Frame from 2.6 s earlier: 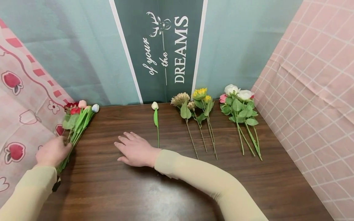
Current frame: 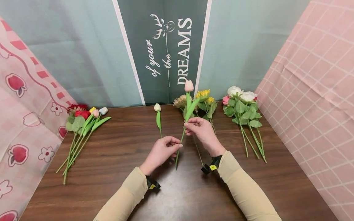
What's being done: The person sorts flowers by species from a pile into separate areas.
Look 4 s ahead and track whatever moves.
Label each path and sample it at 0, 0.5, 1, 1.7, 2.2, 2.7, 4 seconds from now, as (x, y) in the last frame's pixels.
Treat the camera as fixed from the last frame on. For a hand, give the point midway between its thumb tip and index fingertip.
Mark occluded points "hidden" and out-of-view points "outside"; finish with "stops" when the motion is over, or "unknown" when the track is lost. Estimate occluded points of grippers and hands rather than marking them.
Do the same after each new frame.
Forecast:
pink tulip: (186, 118) (180, 121) (148, 126) (151, 129) (154, 126) stops
pale blue tulip: (91, 131) (91, 131) (91, 131) (91, 131) (91, 131) (91, 132) (156, 118)
left hand: (184, 146) (179, 146) (151, 144) (152, 145) (95, 141) (81, 152) (155, 140)
right hand: (189, 124) (184, 127) (169, 135) (165, 139) (148, 142) (124, 149) (168, 121)

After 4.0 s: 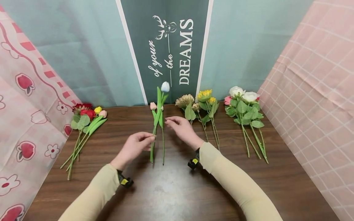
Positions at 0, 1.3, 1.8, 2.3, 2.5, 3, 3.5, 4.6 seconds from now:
pale blue tulip: (158, 117) (179, 123) (149, 119) (145, 127) stops
left hand: (156, 139) (179, 148) (151, 141) (147, 145) (150, 146) (136, 142) (83, 143) (81, 148)
right hand: (169, 121) (182, 124) (173, 127) (169, 131) (169, 132) (165, 134) (140, 143) (126, 155)

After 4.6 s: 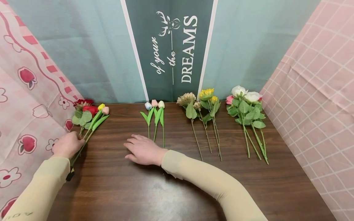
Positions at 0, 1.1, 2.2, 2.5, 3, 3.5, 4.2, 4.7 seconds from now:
yellow tulip: (91, 125) (142, 119) (175, 122) (162, 123) (157, 124) stops
left hand: (82, 144) (138, 134) (174, 144) (162, 140) (158, 138) (155, 137) (91, 138) (88, 139)
right hand: (126, 152) (162, 128) (176, 123) (173, 126) (170, 131) (168, 133) (141, 142) (123, 154)

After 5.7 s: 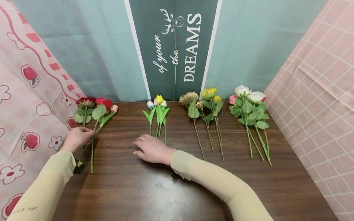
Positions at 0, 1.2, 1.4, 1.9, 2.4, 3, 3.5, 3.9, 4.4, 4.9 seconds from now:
red rose: (97, 121) (127, 115) (152, 114) (184, 112) (189, 113) (223, 108) (262, 112) (259, 115) stops
left hand: (94, 135) (126, 124) (149, 124) (179, 133) (182, 144) (213, 150) (237, 170) (235, 171) (218, 159) (149, 133)
right hand: (135, 149) (152, 131) (161, 122) (182, 114) (187, 115) (226, 116) (267, 118) (265, 122) (264, 118) (212, 126)

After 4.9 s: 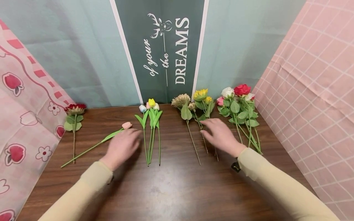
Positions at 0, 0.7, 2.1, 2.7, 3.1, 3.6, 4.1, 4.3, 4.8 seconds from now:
pink tulip: (102, 141) (102, 141) (162, 121) (158, 123) (144, 124) stops
left hand: (142, 136) (82, 158) (165, 143) (163, 144) (150, 139) (148, 141) (102, 136) (81, 136) (76, 148)
right hand: (205, 127) (140, 149) (164, 123) (162, 125) (166, 130) (169, 133) (155, 137) (140, 142) (122, 151)

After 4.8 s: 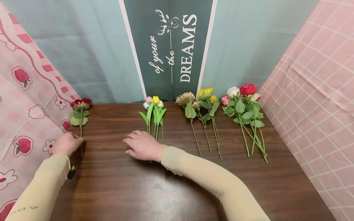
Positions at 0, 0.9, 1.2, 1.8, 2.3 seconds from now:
dark red sunflower: (81, 121) (97, 115) (126, 107) (175, 114) (198, 110)
left hand: (81, 143) (100, 135) (128, 131) (175, 139) (194, 147)
right hand: (126, 147) (148, 138) (166, 126) (176, 123) (200, 117)

